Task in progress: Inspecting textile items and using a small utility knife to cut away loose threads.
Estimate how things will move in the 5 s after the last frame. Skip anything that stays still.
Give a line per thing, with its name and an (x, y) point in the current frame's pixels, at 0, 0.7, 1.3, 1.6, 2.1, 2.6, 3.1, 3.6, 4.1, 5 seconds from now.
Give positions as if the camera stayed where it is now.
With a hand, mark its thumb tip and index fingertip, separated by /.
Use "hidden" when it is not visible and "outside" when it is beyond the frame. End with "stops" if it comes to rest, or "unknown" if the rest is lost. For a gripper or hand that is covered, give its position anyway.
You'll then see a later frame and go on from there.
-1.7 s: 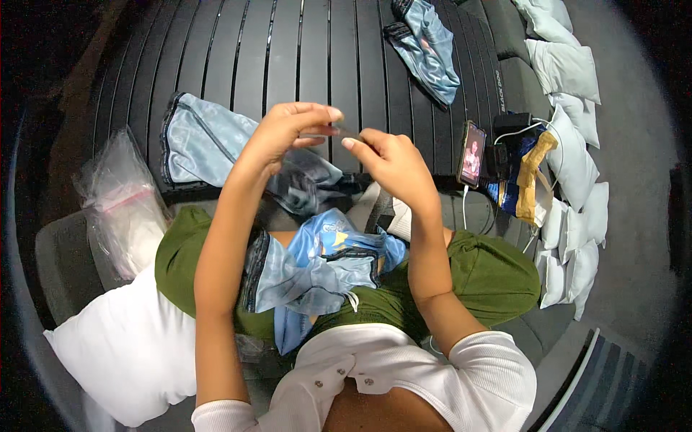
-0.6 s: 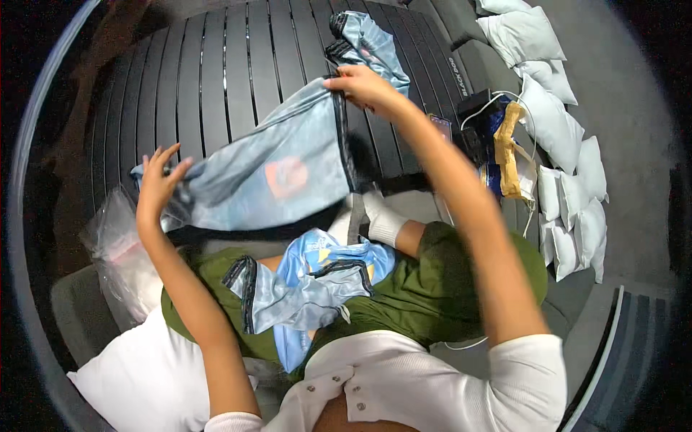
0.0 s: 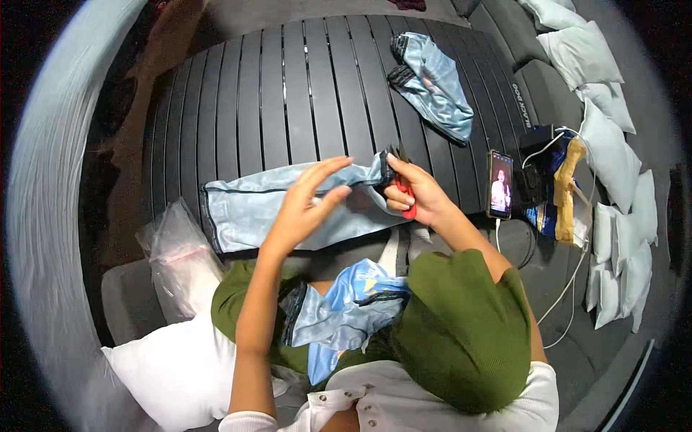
camouflage arm sleeve with pale blue inside: (290, 205) (325, 209) (320, 218) (333, 197) (338, 202) (341, 177) (336, 184) (332, 184) (339, 185) (315, 191)
red-handled thread snips: (404, 192) (436, 179) (437, 169) (454, 157) (444, 157) (463, 162) hidden hidden hidden (431, 160)
left hand: (341, 191)/(342, 165) (303, 194)/(292, 173) (220, 188)/(211, 192) (220, 191)/(216, 190) (240, 176)/(243, 191) (212, 175)/(219, 173) (221, 165)/(226, 181) (223, 163)/(226, 182) (236, 178)/(227, 181) (317, 194)/(316, 189)
right hand: (394, 158)/(391, 173) (417, 175)/(407, 168) (416, 164)/(420, 165) (436, 137)/(439, 142) (425, 150)/(436, 157) (452, 139)/(457, 147) (445, 148)/(450, 154) (446, 146)/(449, 155) (429, 153)/(439, 160) (432, 167)/(438, 153)

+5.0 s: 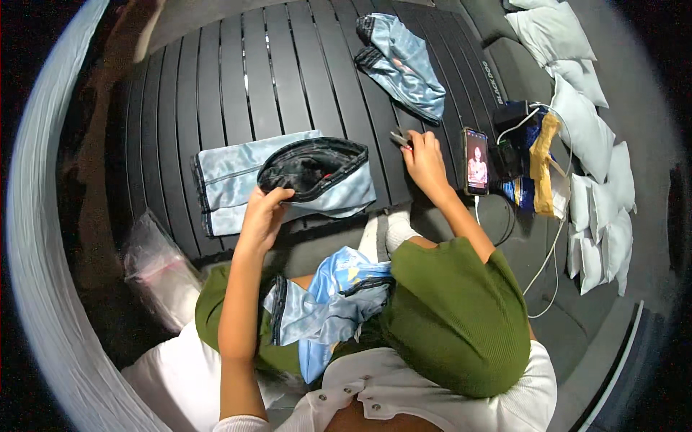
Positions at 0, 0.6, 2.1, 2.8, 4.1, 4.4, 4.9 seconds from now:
camouflage arm sleeve with pale blue inside: (287, 184) (285, 182) (302, 139) (308, 162) (284, 110) (303, 168) (302, 167)
red-handled thread snips: (404, 141) (401, 139) (416, 160) (416, 160) (416, 160) (416, 160) hidden
left hand: (290, 187)/(288, 182) (258, 177)/(278, 180) (157, 170)/(168, 162) (180, 180)/(184, 160) (140, 189)/(143, 179) (200, 225)/(203, 230) (202, 180)/(195, 180)
right hand: (405, 148)/(411, 133) (401, 143)/(408, 124) (454, 91)/(423, 77) (453, 129)/(442, 113) (466, 83)/(461, 67) (434, 185)/(428, 179) (403, 154)/(402, 138)

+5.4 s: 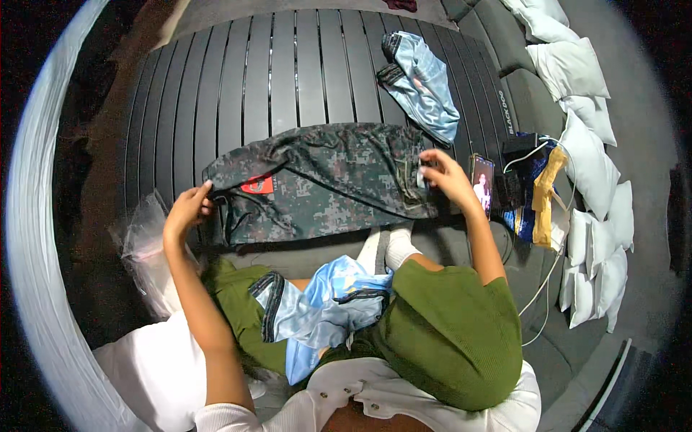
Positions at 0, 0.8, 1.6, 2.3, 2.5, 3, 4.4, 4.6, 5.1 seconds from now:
camouflage arm sleeve with pale blue inside: (322, 181) (300, 174) (322, 174) (334, 166) (331, 168) (330, 170) (319, 175) stops
red-handled thread snips: hidden (421, 159) (435, 152) (336, 202) (338, 207) (329, 225) hidden (364, 189) (344, 206)
left hand: (211, 186)/(210, 201) (218, 181)/(208, 156) (320, 224)/(319, 171) (304, 185)/(318, 191) (308, 188)/(319, 185) (319, 195)/(304, 170) (338, 216)/(338, 186) (338, 213)/(341, 191) (338, 214)/(334, 179)
right hand: (422, 173)/(420, 160) (429, 168)/(434, 147) (436, 166)/(428, 148) (337, 213)/(343, 196) (339, 215)/(345, 202) (339, 228)/(340, 215) (351, 198)/(368, 196) (359, 195)/(377, 188) (346, 206)/(366, 200)

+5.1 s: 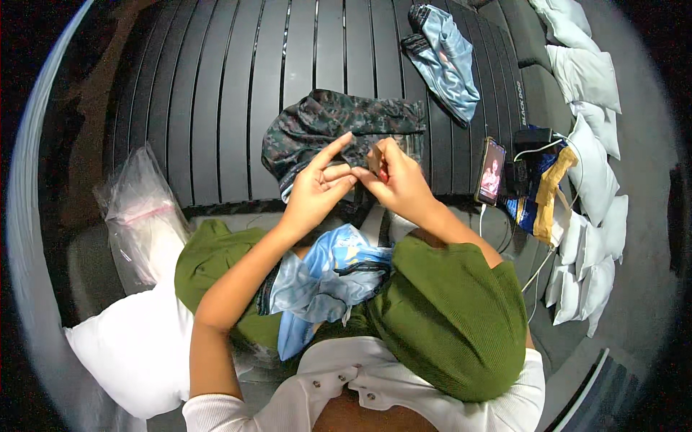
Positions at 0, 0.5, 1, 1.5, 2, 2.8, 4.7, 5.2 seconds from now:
red-handled thread snips: (379, 167) (400, 150) (390, 157) (376, 169) (376, 170) (385, 166) (385, 171) (410, 159)
left hand: (352, 179)/(351, 141) (353, 176)/(359, 158) (353, 180)/(353, 163) (351, 180)/(351, 169) (350, 176)/(349, 169) (342, 167)/(343, 159) (345, 166)/(351, 170) (347, 172)/(349, 162)
right hand: (362, 170)/(385, 166) (372, 158)/(391, 155) (363, 163)/(382, 163) (362, 171)/(374, 168) (364, 170)/(372, 167) (360, 179)/(376, 168) (361, 182)/(378, 171) (388, 157)/(382, 155)

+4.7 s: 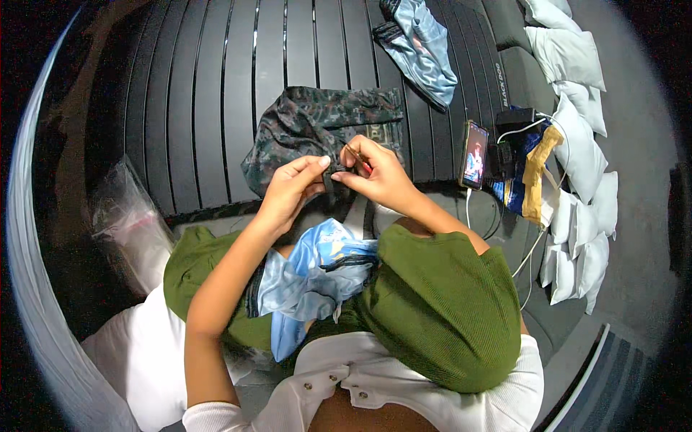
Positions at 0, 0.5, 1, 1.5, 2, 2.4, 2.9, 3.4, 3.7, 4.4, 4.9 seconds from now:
red-handled thread snips: (361, 162) (386, 148) (374, 161) (367, 163) (356, 177) (361, 167) (366, 176) (358, 171) (357, 171) (380, 156) (361, 172)
left hand: (320, 160)/(328, 165) (322, 167)/(324, 156) (324, 168)/(323, 150) (327, 171)/(327, 154) (330, 175)/(331, 163) (331, 179)/(332, 165) (329, 178)/(331, 158) (332, 180)/(329, 141) (331, 181)/(325, 136) (330, 178)/(323, 134) (326, 170)/(319, 132)
right hand: (338, 176)/(354, 163) (363, 148)/(357, 146) (349, 167)/(355, 159) (347, 165)/(349, 159) (344, 174)/(346, 162) (352, 168)/(351, 158) (354, 189)/(369, 170) (346, 188)/(366, 172) (345, 184)/(366, 170) (363, 163)/(377, 160) (351, 185)/(369, 173)

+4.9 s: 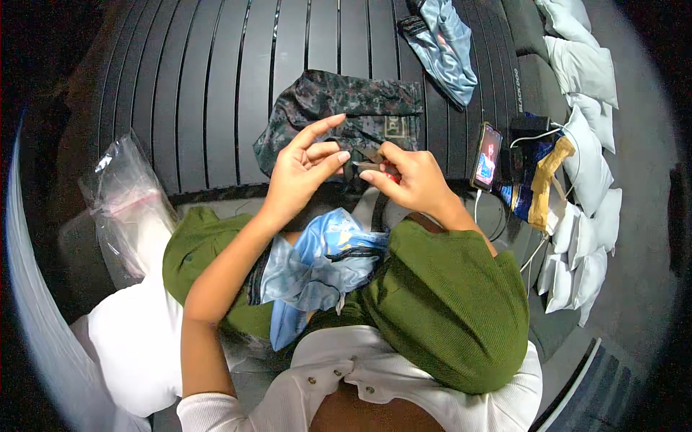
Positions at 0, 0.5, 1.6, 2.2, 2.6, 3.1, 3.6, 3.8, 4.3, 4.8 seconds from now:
red-handled thread snips: (379, 163) (383, 165) (370, 162) (377, 176) (373, 177) (374, 186) (373, 194) (376, 200) (396, 155) (379, 152)
left hand: (344, 157)/(340, 118) (342, 158)/(340, 121) (345, 161)/(351, 135) (347, 165)/(354, 143) (347, 165)/(353, 145) (346, 166)/(352, 145) (345, 159)/(346, 139) stops
right hand: (368, 175)/(386, 164) (366, 174)/(389, 165) (361, 177)/(380, 169) (361, 190)/(376, 170) (360, 193)/(376, 171) (359, 203)/(369, 187) (358, 202)/(363, 206) (363, 219)/(377, 204) (375, 164)/(372, 156) (355, 157)/(359, 153)

